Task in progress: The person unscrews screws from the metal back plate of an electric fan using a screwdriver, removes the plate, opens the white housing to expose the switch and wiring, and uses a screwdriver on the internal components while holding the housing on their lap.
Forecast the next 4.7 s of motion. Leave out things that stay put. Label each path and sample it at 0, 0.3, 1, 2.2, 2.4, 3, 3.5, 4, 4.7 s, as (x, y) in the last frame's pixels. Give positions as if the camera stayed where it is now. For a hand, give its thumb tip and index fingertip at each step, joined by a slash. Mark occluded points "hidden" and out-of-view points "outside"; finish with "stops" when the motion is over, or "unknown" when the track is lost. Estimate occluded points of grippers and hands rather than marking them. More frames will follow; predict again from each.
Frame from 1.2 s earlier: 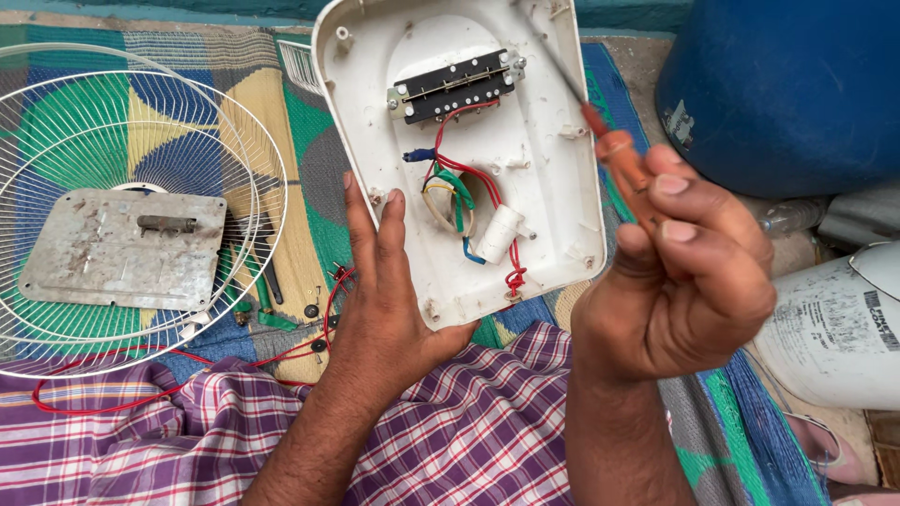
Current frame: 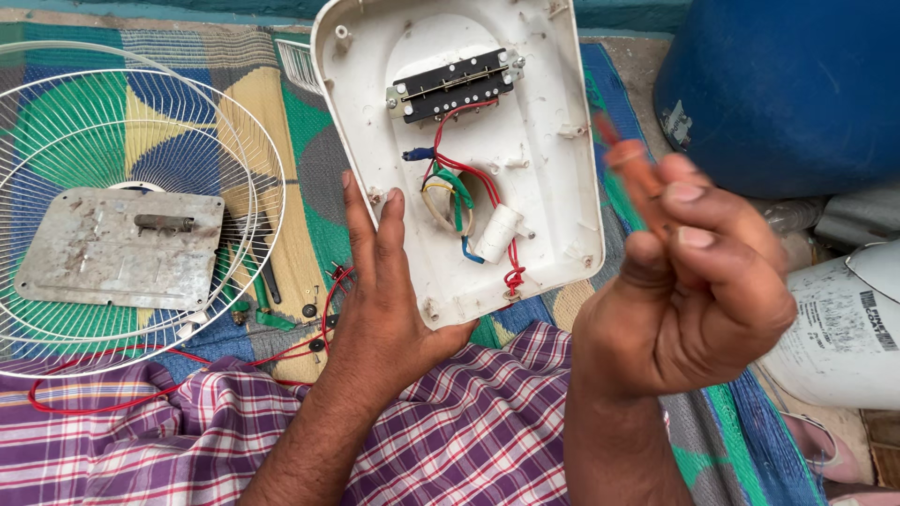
white plastic fan base housing: (458, 155) (469, 150) (497, 146) (487, 150) (478, 146) (478, 153) (461, 156) (455, 154) (483, 174)
orange-handled screwdriver: (607, 132) (659, 121) outside outside (882, 46) (654, 65) (692, 80) (621, 141) (595, 128)
left hand: (477, 315)/(387, 188) (481, 317)/(396, 188) (495, 320)/(423, 189) (489, 317)/(415, 193) (480, 315)/(400, 190) (483, 322)/(402, 196) (469, 326)/(386, 201) (464, 327)/(384, 203) (471, 337)/(411, 214)
right hand: (642, 236)/(708, 244) (743, 201)/(780, 195) (798, 23)/(759, 13) (830, 83)/(777, 84) outside/(888, 8) (784, 74)/(791, 50) (785, 149)/(788, 128) (722, 199)/(763, 188) (696, 159)/(713, 160)

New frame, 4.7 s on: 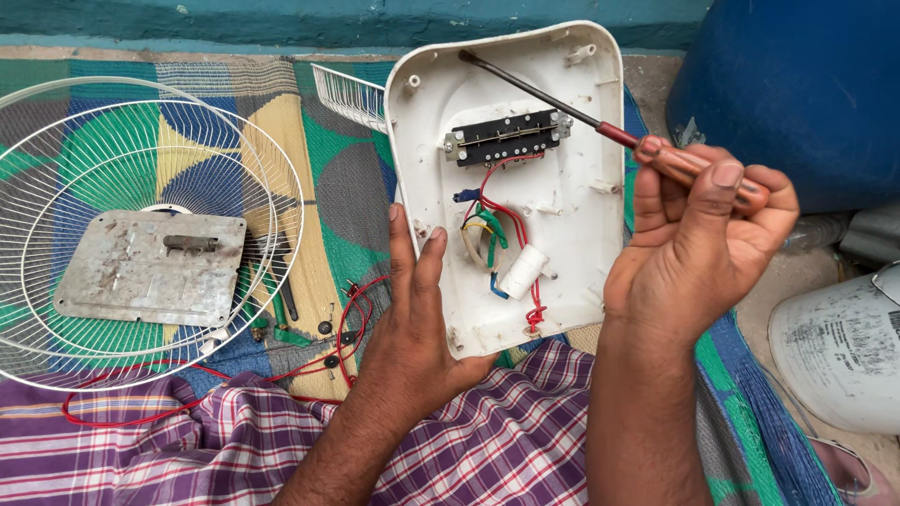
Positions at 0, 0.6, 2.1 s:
orange-handled screwdriver: (622, 138) (715, 128) (450, 249)
right hand: (730, 166)/(748, 168) (852, 175)/(808, 183) (468, 361)/(517, 348)

